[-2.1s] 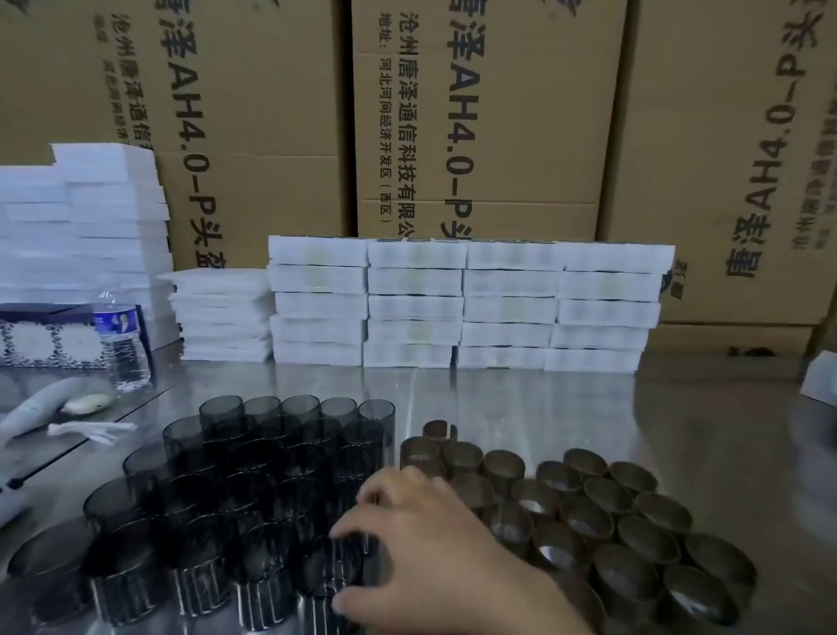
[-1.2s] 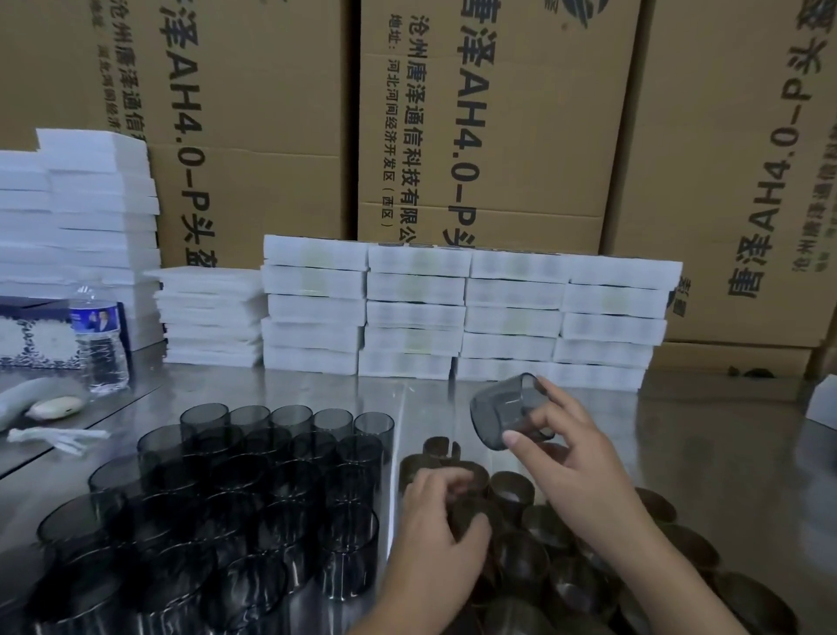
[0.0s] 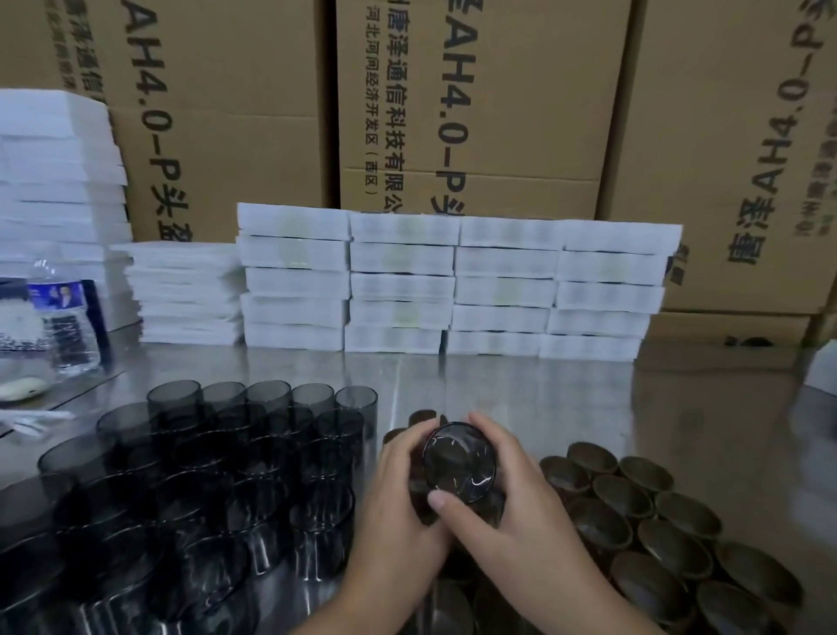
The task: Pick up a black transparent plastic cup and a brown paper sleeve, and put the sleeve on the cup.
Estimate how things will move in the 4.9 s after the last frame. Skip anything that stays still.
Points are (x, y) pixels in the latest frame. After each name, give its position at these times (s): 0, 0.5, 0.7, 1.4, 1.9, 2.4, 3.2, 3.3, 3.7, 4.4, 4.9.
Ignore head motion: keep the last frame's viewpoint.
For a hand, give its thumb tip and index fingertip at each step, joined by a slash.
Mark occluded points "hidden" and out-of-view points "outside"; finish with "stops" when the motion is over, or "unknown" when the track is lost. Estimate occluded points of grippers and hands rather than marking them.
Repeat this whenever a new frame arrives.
black transparent plastic cup: (459, 469) (460, 470) (470, 479) (484, 483) (494, 495) (468, 465) (448, 455) (452, 456) (470, 474) (455, 451) (465, 462)
left hand: (462, 504)/(450, 426) (460, 506)/(461, 429) (475, 516)/(474, 421) (486, 529)/(490, 429) (480, 527)/(503, 436) (487, 518)/(467, 419) (471, 496)/(432, 405) (470, 503)/(432, 403) (472, 523)/(466, 427) (490, 501)/(461, 432) (465, 476)/(465, 430)
right hand: (425, 503)/(457, 418) (418, 507)/(468, 404) (422, 519)/(470, 406) (429, 514)/(469, 431) (479, 455)/(480, 447) (510, 445)/(471, 417) (455, 488)/(454, 403) (443, 498)/(453, 407) (430, 523)/(471, 437) (485, 462)/(463, 413) (463, 447)/(448, 430)

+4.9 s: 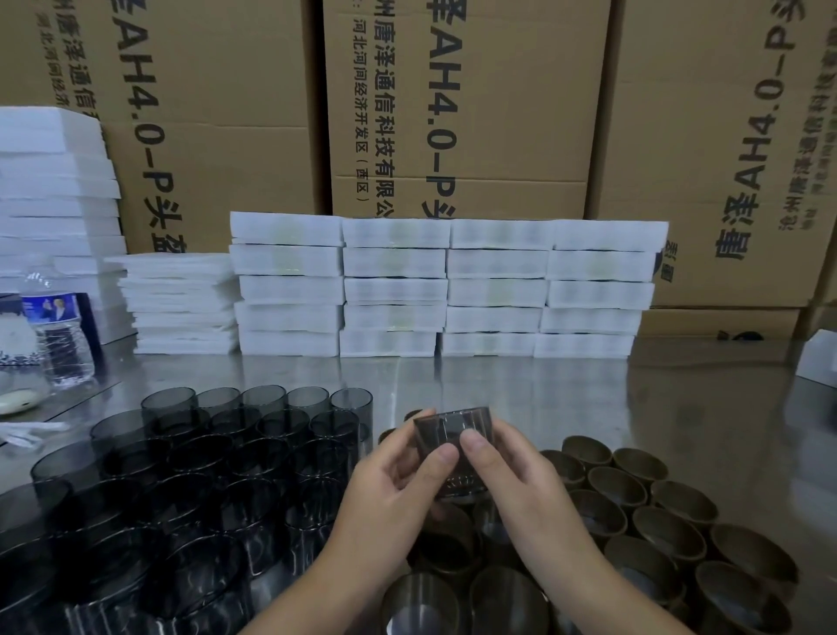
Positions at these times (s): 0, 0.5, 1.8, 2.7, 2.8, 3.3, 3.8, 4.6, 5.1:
black transparent plastic cup: (456, 452) (465, 454) (471, 437) (470, 447) (469, 452) (482, 455) (473, 448) (446, 460) (465, 475)
left hand: (456, 464)/(457, 422) (452, 444)/(485, 434) (460, 450)/(447, 390) (492, 496)/(442, 396) (500, 494)/(442, 393) (473, 490)/(473, 410) (495, 507)/(459, 424) (408, 427)/(466, 455) (434, 432)/(475, 453)
right hand: (453, 435)/(440, 422) (470, 427)/(432, 426) (501, 414)/(437, 416) (473, 440)/(462, 409) (475, 439)/(453, 419) (505, 410)/(435, 427) (509, 400)/(435, 417) (413, 503)/(433, 417) (421, 514)/(434, 435)

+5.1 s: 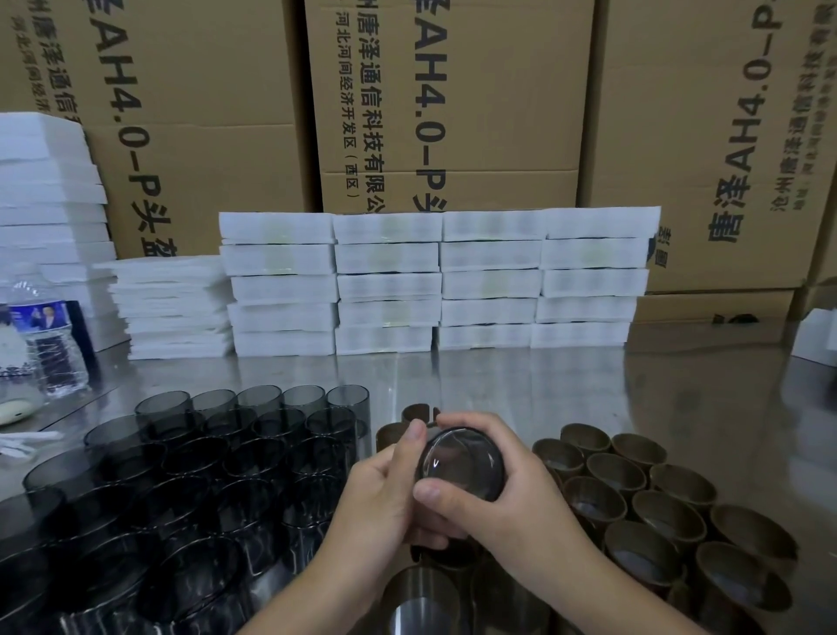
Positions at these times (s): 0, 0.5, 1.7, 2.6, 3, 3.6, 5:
black transparent plastic cup: (460, 466) (471, 473) (415, 420) (398, 420) (435, 448) (431, 452) (442, 438)
brown paper sleeve: hidden hidden (444, 528) (494, 400) (453, 438) (441, 457) (441, 447)
left hand: (427, 424)/(471, 444) (436, 430)/(478, 454) (434, 420)/(408, 380) (407, 404)/(357, 368) (433, 418)/(436, 403) (453, 459)/(438, 405) (436, 427)/(451, 404)
right hand: (416, 506)/(429, 427) (442, 466)/(438, 422) (477, 406)/(452, 410) (519, 379)/(492, 381) (483, 419)/(472, 410) (442, 426)/(454, 392) (479, 399)/(426, 412)

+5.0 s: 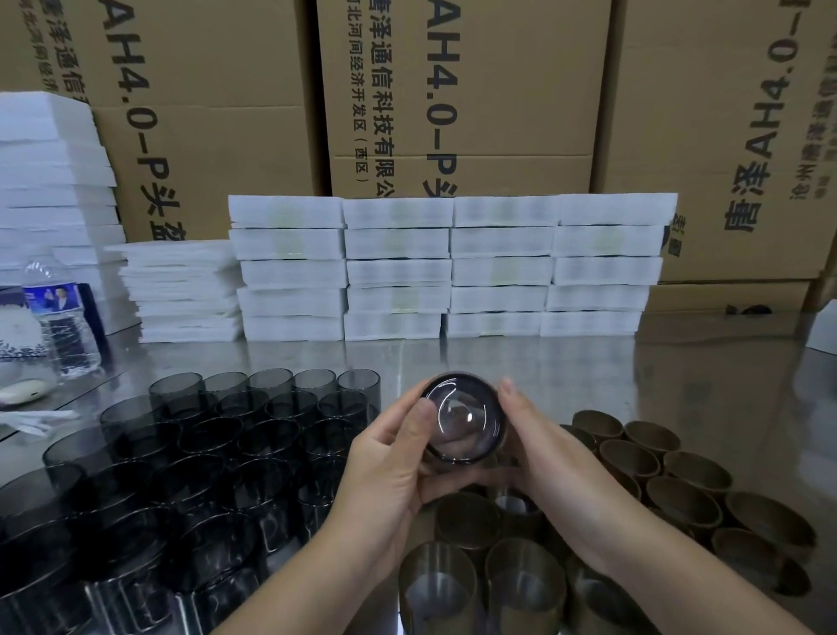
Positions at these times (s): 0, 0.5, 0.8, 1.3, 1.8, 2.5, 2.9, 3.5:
black transparent plastic cup: (460, 419) (472, 421) (458, 443) (451, 450) (446, 452) (442, 465) (433, 469) (431, 476)
brown paper sleeve: (460, 427) (469, 429) (457, 447) (450, 453) (445, 455) (441, 466) (432, 470) (431, 477)
left hand: (459, 405)/(468, 385) (457, 392)/(463, 378) (422, 394)/(467, 398) (385, 384)/(462, 403) (377, 383)/(451, 405) (385, 382)/(458, 413) (391, 401)/(448, 419) (377, 396)/(441, 415)
right hand: (498, 380)/(442, 394) (512, 370)/(443, 395) (495, 390)/(440, 391) (483, 401)/(429, 410) (484, 409)/(429, 410) (474, 406)/(424, 406) (463, 408)/(413, 415) (466, 420)/(412, 415)

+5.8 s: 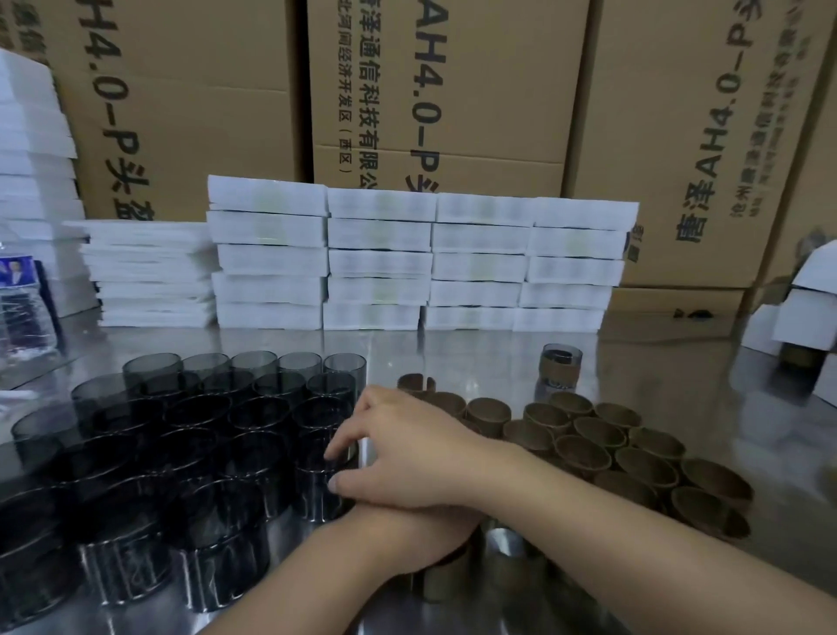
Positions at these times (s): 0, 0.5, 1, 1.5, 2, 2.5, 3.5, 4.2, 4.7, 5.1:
black transparent plastic cup: (320, 481) (326, 473) (385, 375) (403, 360) (465, 387) (451, 411) (496, 403) (513, 408) (518, 418) (505, 424)
right hand: (324, 471)/(315, 448) (334, 466)/(327, 454) (406, 393)/(403, 386) (417, 373)/(419, 368) (447, 424)/(459, 418) (432, 451)/(455, 360) (452, 438)/(473, 353) (471, 426)/(490, 370) (483, 406)/(507, 373) (506, 380)/(499, 385)

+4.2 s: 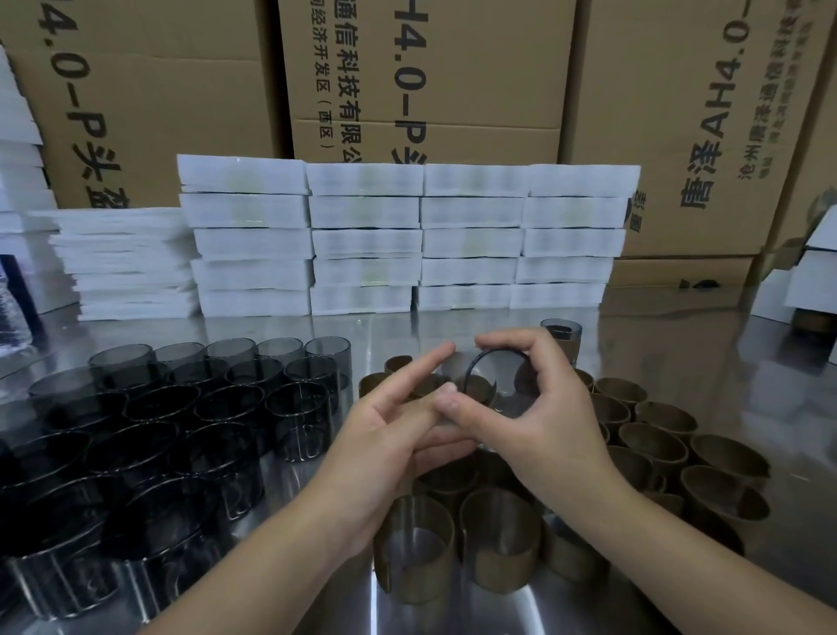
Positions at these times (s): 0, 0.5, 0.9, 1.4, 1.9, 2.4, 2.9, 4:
black transparent plastic cup: (494, 385) (501, 396) (487, 404) (468, 394) (448, 384) (438, 377) (443, 376) (466, 383)
left hand: (461, 403)/(468, 348) (478, 405)/(472, 352) (454, 406)/(472, 359) (428, 382)/(448, 348) (411, 382)/(432, 344) (405, 369)/(422, 342) (407, 369)/(425, 341) (430, 371)/(455, 366)
right hand: (445, 407)/(471, 344) (459, 384)/(490, 347) (486, 353)/(480, 360) (494, 345)/(462, 340) (481, 354)/(449, 339) (467, 382)/(441, 329) (438, 413)/(437, 325) (430, 429)/(468, 346)

